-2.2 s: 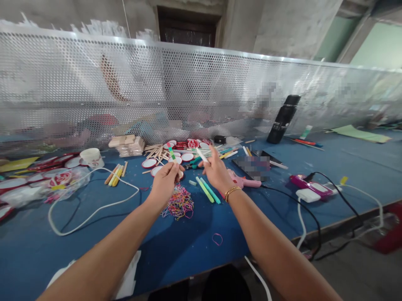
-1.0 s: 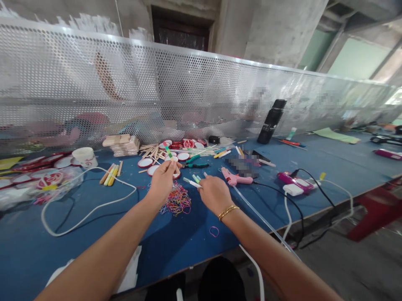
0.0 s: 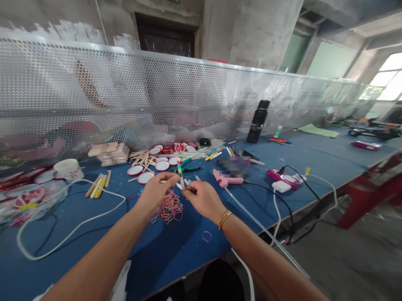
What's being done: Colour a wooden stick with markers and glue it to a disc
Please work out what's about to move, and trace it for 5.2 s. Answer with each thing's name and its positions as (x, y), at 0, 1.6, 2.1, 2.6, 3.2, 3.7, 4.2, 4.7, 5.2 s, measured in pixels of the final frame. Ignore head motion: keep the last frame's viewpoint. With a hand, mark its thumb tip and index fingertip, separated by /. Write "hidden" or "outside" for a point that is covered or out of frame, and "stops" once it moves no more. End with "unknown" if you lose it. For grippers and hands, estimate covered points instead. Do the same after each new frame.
wooden stick with coloured stripes: (181, 175) (190, 201) (189, 199) (190, 201) (187, 201) (189, 206) stops
looped white cable: (74, 227) (51, 241) (44, 226) (38, 210) stops
bunch of yellow markers: (97, 186) (97, 186) hidden hidden (85, 186) stops
left hand: (177, 173)/(172, 177) (121, 218)/(120, 223) unknown
right hand: (184, 190)/(187, 198) (197, 216)/(198, 225) (197, 214)/(199, 223) (196, 213)/(198, 221) (195, 213)/(197, 221) (195, 214)/(199, 223) (217, 194)/(219, 200) (230, 180)/(229, 181) (233, 180)/(231, 181)

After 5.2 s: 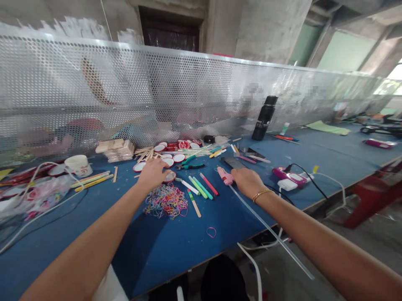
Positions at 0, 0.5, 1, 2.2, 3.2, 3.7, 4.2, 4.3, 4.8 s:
wooden stick with coloured stripes: (194, 203) (194, 203) (194, 207) (189, 177) (180, 185) (180, 185) (179, 184) stops
pink glue gun: (226, 176) (232, 170) (232, 170) (218, 176) (210, 201) (209, 199) (207, 200) stops
left hand: (171, 170)/(170, 169) (189, 199)/(194, 196) (199, 198)/(194, 204) (181, 168)/(181, 170) (175, 173)/(176, 175) (175, 174)/(176, 175) (174, 173)/(175, 174) stops
right hand: (237, 177)/(235, 178) (244, 180)/(240, 174) (227, 178)/(227, 181) (200, 184)/(199, 189) (202, 209)/(201, 217) (201, 208)/(201, 216) (200, 209)/(200, 216) (200, 210)/(199, 217) (200, 213)/(199, 218)

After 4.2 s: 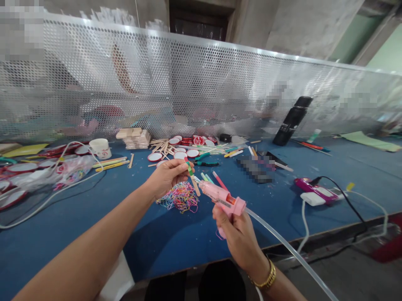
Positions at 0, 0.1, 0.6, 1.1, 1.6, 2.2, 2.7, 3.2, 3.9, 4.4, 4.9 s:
wooden stick with coloured stripes: (193, 177) (192, 176) (191, 175) (190, 173) (189, 172) (191, 174) (193, 179) (191, 177) (189, 174) (189, 172) (186, 168)
pink glue gun: (222, 198) (222, 198) (222, 201) (224, 204) (225, 207) (226, 204) (222, 197) (223, 199) (225, 204) (227, 209) (234, 214)
left hand: (190, 165)/(191, 167) (190, 164)/(190, 167) (188, 163)/(189, 165) (186, 162)/(187, 164) (185, 160)/(185, 163) (186, 162)/(187, 165) (189, 166)/(189, 169) (188, 164)/(188, 167) (186, 162)/(186, 165) (184, 161)/(184, 163) (180, 157)/(180, 159)
right hand: (215, 207)/(213, 213) (215, 208)/(212, 215) (215, 210)/(212, 215) (217, 213)/(212, 206) (218, 215)/(214, 207) (224, 214)/(213, 214) (220, 205)/(212, 215) (221, 207)/(214, 215) (223, 212)/(222, 227) (225, 217)/(223, 232) (233, 224)/(224, 217)

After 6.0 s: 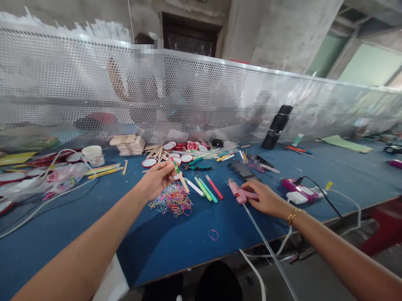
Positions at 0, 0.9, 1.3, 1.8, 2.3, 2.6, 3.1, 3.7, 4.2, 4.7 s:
wooden stick with coloured stripes: (180, 175) (180, 177) (182, 176) (192, 166) (198, 165) (186, 159) (174, 160) (172, 162) stops
white disc with red rim: hidden hidden (175, 174) (175, 175) (171, 169) (164, 167) (169, 179) stops
left hand: (176, 164)/(175, 167) (176, 166)/(176, 169) (173, 161)/(177, 161) (169, 172)/(171, 173) (168, 164)/(169, 163) (164, 160)/(162, 159) (168, 175)/(165, 172) stops
right hand: (251, 199)/(243, 191) (177, 171)/(180, 173) (180, 170)/(183, 171) (193, 159)/(193, 162) (199, 158)/(199, 161) (187, 152)/(187, 155) (174, 160)/(174, 165) (172, 163)/(172, 167) stops

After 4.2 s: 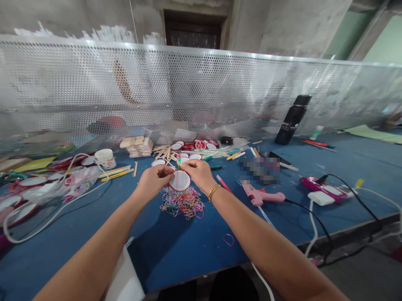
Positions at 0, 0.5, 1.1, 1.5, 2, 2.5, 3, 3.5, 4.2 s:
wooden stick with coloured stripes: (179, 162) (179, 163) (178, 163) (179, 162) (177, 160) (175, 158) (175, 159) (177, 157) (176, 154)
white disc with red rim: (180, 181) (179, 180) (179, 180) (179, 180) (179, 177) (176, 175) (177, 175) (178, 173) (177, 170)
left hand: (177, 176)/(174, 174) (177, 176)/(173, 174) (176, 176)/(173, 174) (176, 176)/(173, 174) (176, 173)/(172, 171) (172, 171)/(170, 167) stops
right hand: (180, 165)/(180, 169) (180, 164)/(179, 169) (180, 165)/(180, 170) (179, 164)/(181, 170) (181, 161)/(182, 168) (176, 175)/(177, 166) stops

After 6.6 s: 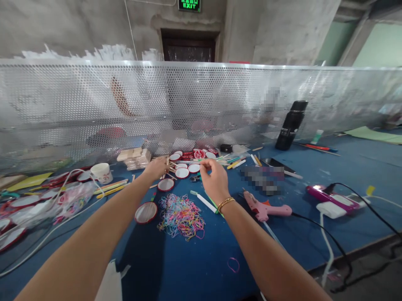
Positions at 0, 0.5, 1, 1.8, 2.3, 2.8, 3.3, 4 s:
plain wooden stick: hidden (166, 159) (181, 181) (162, 191) (169, 200) (161, 190) (134, 185) (167, 193)
green-handled pliers: (197, 176) (197, 176) (197, 176) (197, 176) (205, 176) (200, 163) (185, 176) (162, 218)
right hand: (203, 166)/(201, 165) (204, 165)/(202, 163) (189, 168)/(187, 169) (214, 144)/(211, 148) (217, 179)/(209, 176) (204, 162)/(203, 164) (193, 161)/(183, 168) (157, 216)/(153, 202)

